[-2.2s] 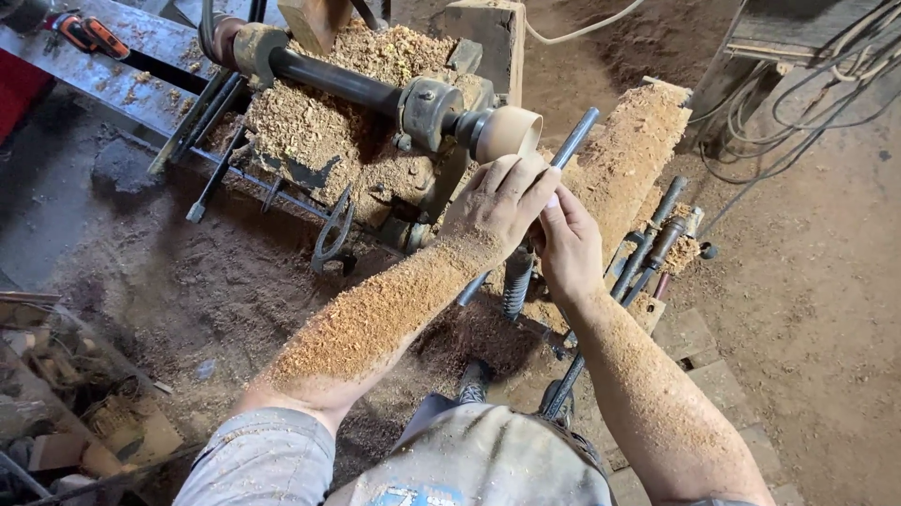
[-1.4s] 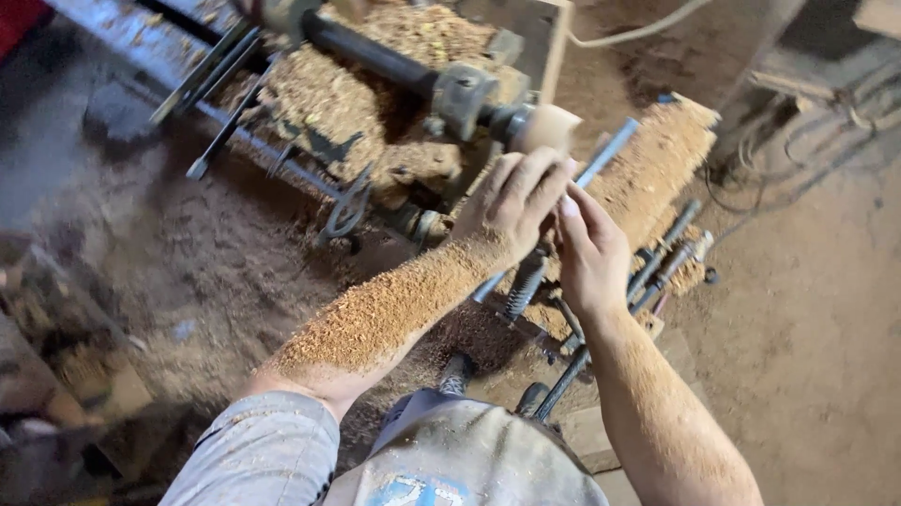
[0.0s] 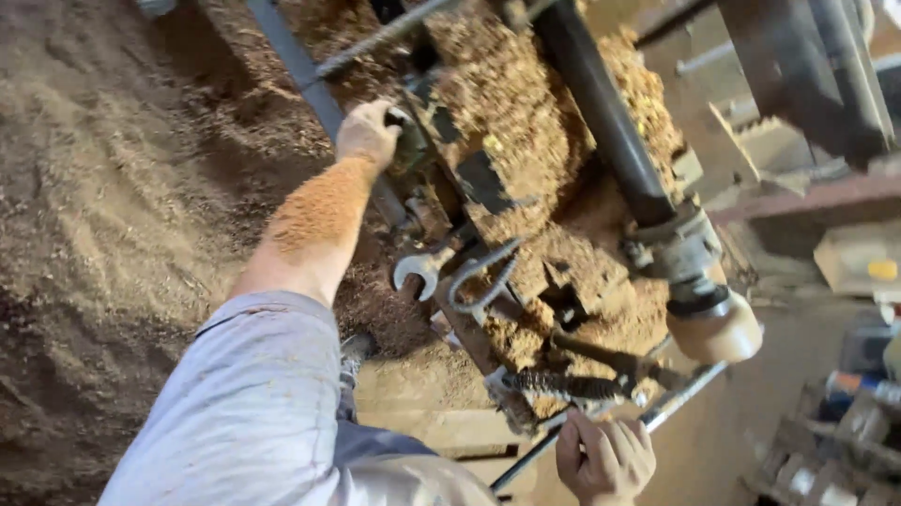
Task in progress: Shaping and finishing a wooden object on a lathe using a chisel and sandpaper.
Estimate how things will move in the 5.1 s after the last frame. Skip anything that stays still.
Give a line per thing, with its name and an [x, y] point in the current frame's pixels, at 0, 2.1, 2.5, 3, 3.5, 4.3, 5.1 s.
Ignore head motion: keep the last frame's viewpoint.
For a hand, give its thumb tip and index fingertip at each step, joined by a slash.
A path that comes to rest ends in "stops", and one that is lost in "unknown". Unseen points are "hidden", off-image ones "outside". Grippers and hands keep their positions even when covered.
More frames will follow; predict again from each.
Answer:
left hand: [398, 127]/[394, 106] outside outside outside outside outside outside
right hand: [572, 421]/[570, 414] outside outside outside unknown

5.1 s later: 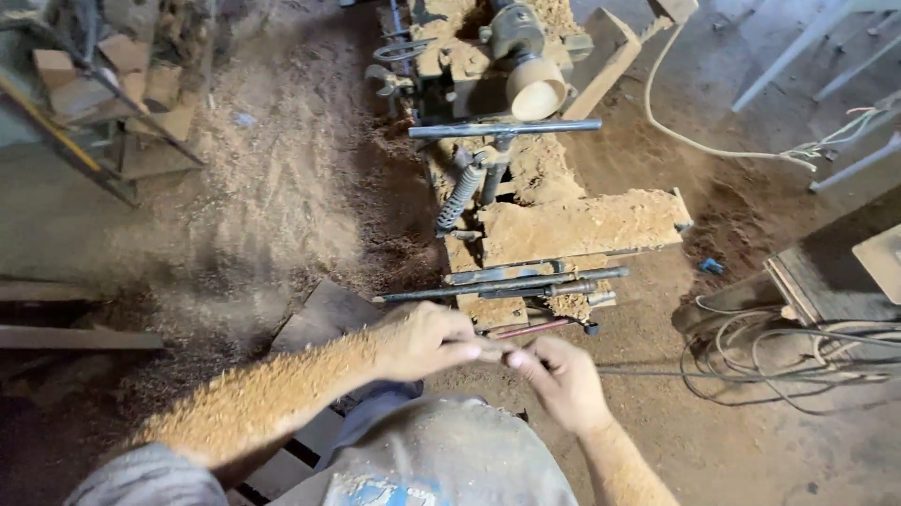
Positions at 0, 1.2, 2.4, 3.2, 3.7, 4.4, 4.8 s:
brown stained finishing rag: [496, 351] [534, 66] [529, 58] [536, 68] [539, 72] [533, 67] [530, 61]
left hand: [477, 343]/[458, 354] [507, 71]/[518, 66] [504, 57]/[510, 58] [509, 63]/[516, 61] [509, 68]/[517, 67] [508, 64]/[514, 64] [505, 62]/[511, 62]
right hand: [509, 357]/[536, 378] [539, 52]/[556, 53] [536, 37]/[552, 46] [552, 55]/[566, 67] [553, 59]/[566, 71] [545, 47]/[558, 58] [541, 41]/[558, 52]

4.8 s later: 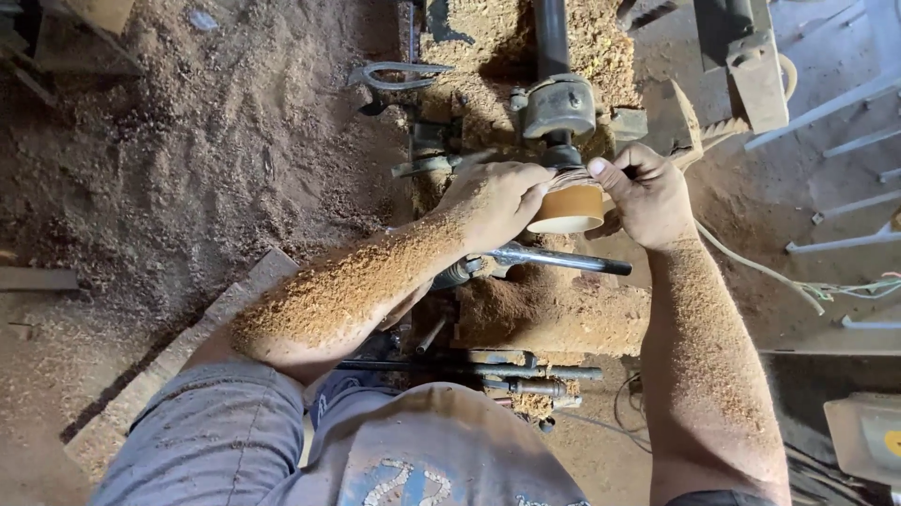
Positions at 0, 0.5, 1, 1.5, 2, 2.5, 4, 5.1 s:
brown stained finishing rag: [572, 179] [570, 183] [577, 209] [570, 195] [566, 186] [574, 207] [575, 210] [558, 171]
left hand: [541, 191]/[548, 187] [541, 191]/[547, 190] [542, 215]/[542, 218] [536, 199]/[543, 203] [532, 196]/[541, 195] [542, 207]/[553, 209] [552, 205]/[547, 207] [528, 183]/[525, 183]
right hand: [594, 159]/[611, 179] [597, 168]/[611, 187] [601, 198]/[613, 216] [592, 180]/[607, 198] [599, 160]/[609, 179] [599, 194]/[614, 209] [601, 210]/[616, 216] [586, 147]/[601, 155]

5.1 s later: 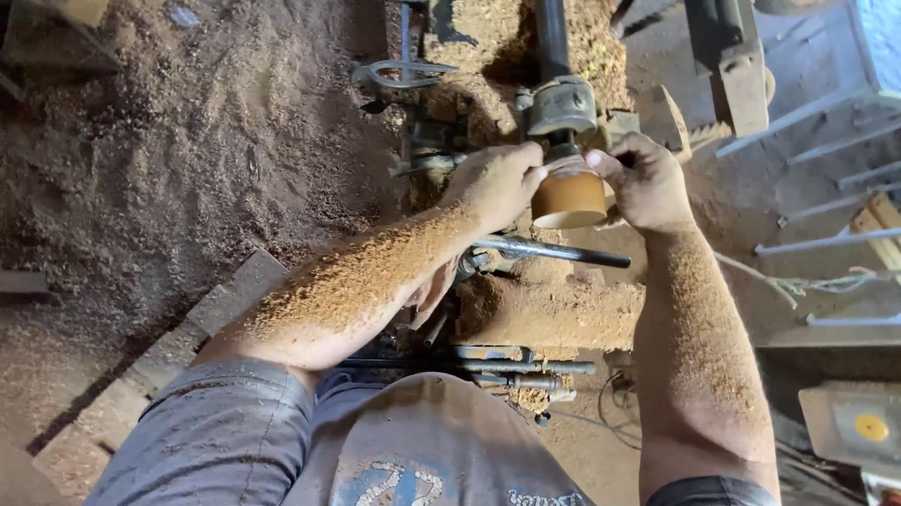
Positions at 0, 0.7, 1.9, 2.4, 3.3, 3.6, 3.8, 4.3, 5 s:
brown stained finishing rag: [566, 166] [572, 162] [582, 182] [587, 200] [578, 178] [584, 196] [591, 211] [588, 222] [580, 305]
left hand: [540, 176]/[536, 176] [545, 165]/[551, 154] [561, 184]/[555, 184] [564, 193]/[563, 196] [558, 182]/[554, 179] [564, 195]/[561, 193] [569, 208]/[561, 200] [573, 226]/[562, 222] [566, 302]/[564, 296]
right hand: [591, 144]/[605, 152] [605, 152]/[618, 161] [598, 176]/[592, 169] [607, 209]/[604, 199] [596, 173]/[588, 169] [610, 197]/[606, 188] [608, 213]/[617, 206] [601, 225]/[623, 226] [597, 303]/[609, 303]

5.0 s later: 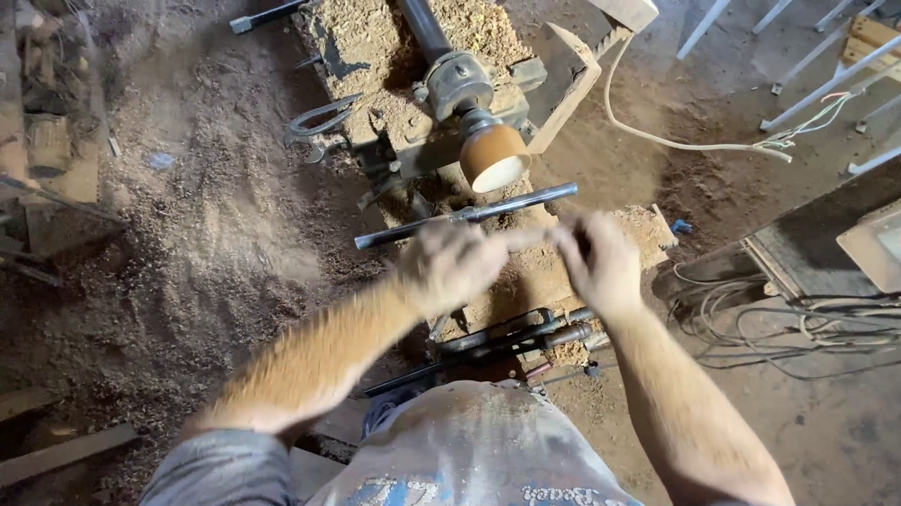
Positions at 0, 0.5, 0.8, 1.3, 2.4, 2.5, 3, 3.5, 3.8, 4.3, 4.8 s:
brown stained finishing rag: [527, 239] [533, 300] [527, 284] [494, 260] [514, 237] [514, 214] [468, 233] [330, 360] outside outside outside
left hand: [504, 239]/[499, 235] [519, 319]/[529, 303] [517, 332]/[522, 295] [459, 352]/[472, 340] [440, 346]/[459, 338] [438, 347]/[459, 338] [393, 351]/[414, 344] [380, 394]/[367, 335] outside outside outside
right hand: [548, 232]/[561, 228] [529, 317]/[525, 290] [529, 288]/[517, 288] [507, 202]/[498, 221] [521, 234]/[519, 249] [511, 218]/[511, 237] [466, 180]/[466, 193] [360, 372]/[349, 388] outside outside outside

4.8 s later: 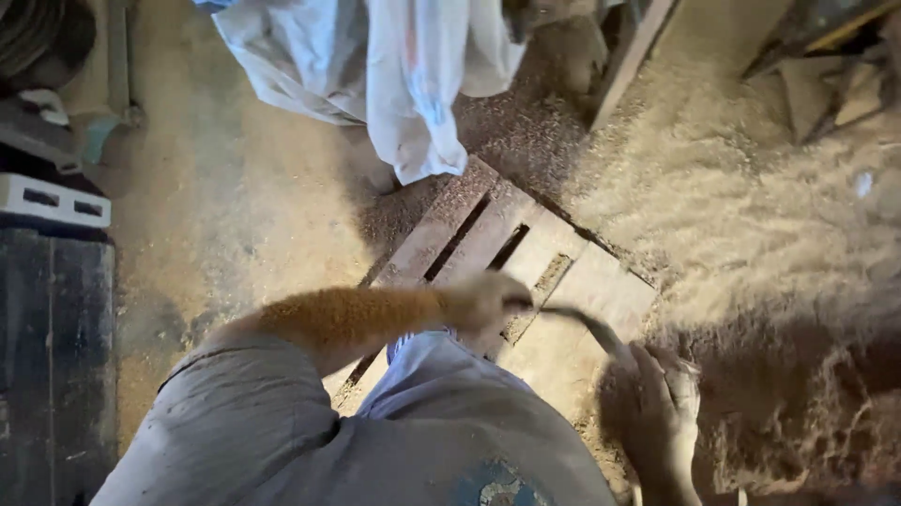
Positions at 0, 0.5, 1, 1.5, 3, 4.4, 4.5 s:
brown stained finishing rag: [570, 318] [429, 85] [433, 79] [445, 113] hidden hidden hidden
left hand: [519, 306]/[527, 313] [421, 86]/[427, 86] [431, 84]/[422, 77] [463, 139]/[458, 114] outside [899, 418]/[885, 411] outside/[889, 409]
right hand: [622, 374]/[635, 348] [550, 380]/[557, 358] outside [567, 461]/[558, 456] outside outside outside

